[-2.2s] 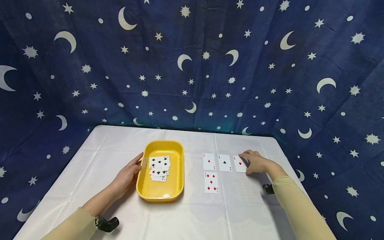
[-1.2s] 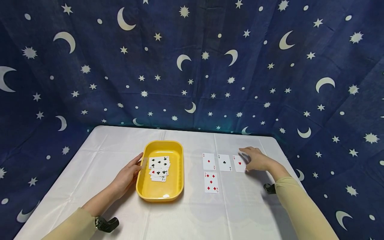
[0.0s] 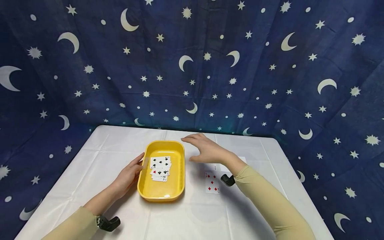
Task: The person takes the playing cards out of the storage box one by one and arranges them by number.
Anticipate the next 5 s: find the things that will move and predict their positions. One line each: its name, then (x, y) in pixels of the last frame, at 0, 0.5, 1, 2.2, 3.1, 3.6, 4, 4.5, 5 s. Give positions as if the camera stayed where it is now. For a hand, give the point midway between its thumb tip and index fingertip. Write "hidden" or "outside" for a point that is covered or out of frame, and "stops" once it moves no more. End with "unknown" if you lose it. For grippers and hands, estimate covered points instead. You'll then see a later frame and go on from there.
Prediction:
five of spades playing card: (160, 163) (160, 163) (159, 163) (159, 167) (162, 168) (162, 168) (162, 167) (162, 166) (171, 160)
right hand: (186, 150) (165, 157) (164, 166) (164, 176) (163, 168) (163, 168) (164, 169) (164, 168) (172, 162)

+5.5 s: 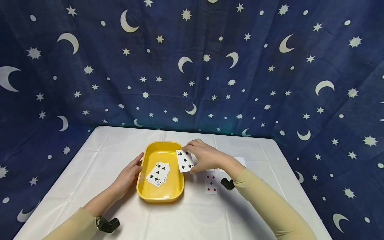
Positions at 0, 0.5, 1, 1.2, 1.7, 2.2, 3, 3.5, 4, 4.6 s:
five of spades playing card: (185, 160) (201, 162) (219, 168) (224, 171) (230, 180) stops
right hand: (187, 161) (202, 163) (220, 169) (225, 172) (231, 181) (231, 186) (231, 186) (231, 182) (218, 169) (183, 163)

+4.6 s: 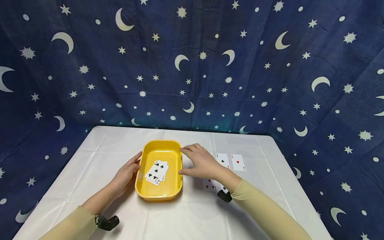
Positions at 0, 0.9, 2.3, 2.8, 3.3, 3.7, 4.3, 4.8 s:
right hand: (180, 161) (162, 171) (161, 176) (160, 175) (160, 172) (159, 169) (159, 172) (159, 175)

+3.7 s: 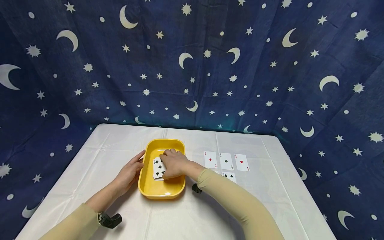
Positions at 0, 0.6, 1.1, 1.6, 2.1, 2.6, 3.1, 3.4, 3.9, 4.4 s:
five of clubs playing card: (161, 167) (161, 169) (160, 170) (160, 170) (164, 162) (188, 153) (215, 157) (231, 162) (246, 170) (248, 181)
right hand: (162, 168) (162, 170) (162, 174) (163, 173) (167, 165) (191, 154) (218, 159) (235, 163) (250, 172) (252, 183)

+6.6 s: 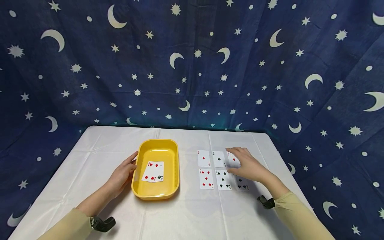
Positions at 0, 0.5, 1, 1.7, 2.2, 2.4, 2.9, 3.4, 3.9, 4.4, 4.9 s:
four of hearts playing card: (152, 171) (152, 171) (152, 171) (152, 171) (152, 172) (152, 172) (152, 172) (151, 172) (151, 172) (152, 168) (159, 161)
right hand: (228, 160) (194, 152) (168, 160) (155, 173) (154, 175) (154, 176) (153, 175) (153, 175) (153, 175) (154, 170) (162, 163)

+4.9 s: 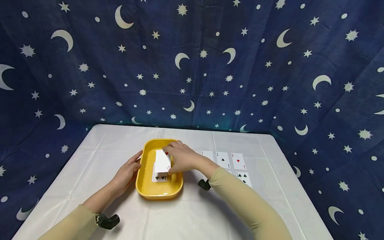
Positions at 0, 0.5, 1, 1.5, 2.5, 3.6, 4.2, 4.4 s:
four of hearts playing card: (163, 161) (180, 159) (203, 173) (212, 194) (213, 206) stops
right hand: (166, 162) (183, 159) (207, 174) (217, 196) (217, 207) (217, 203) (199, 172) (185, 165)

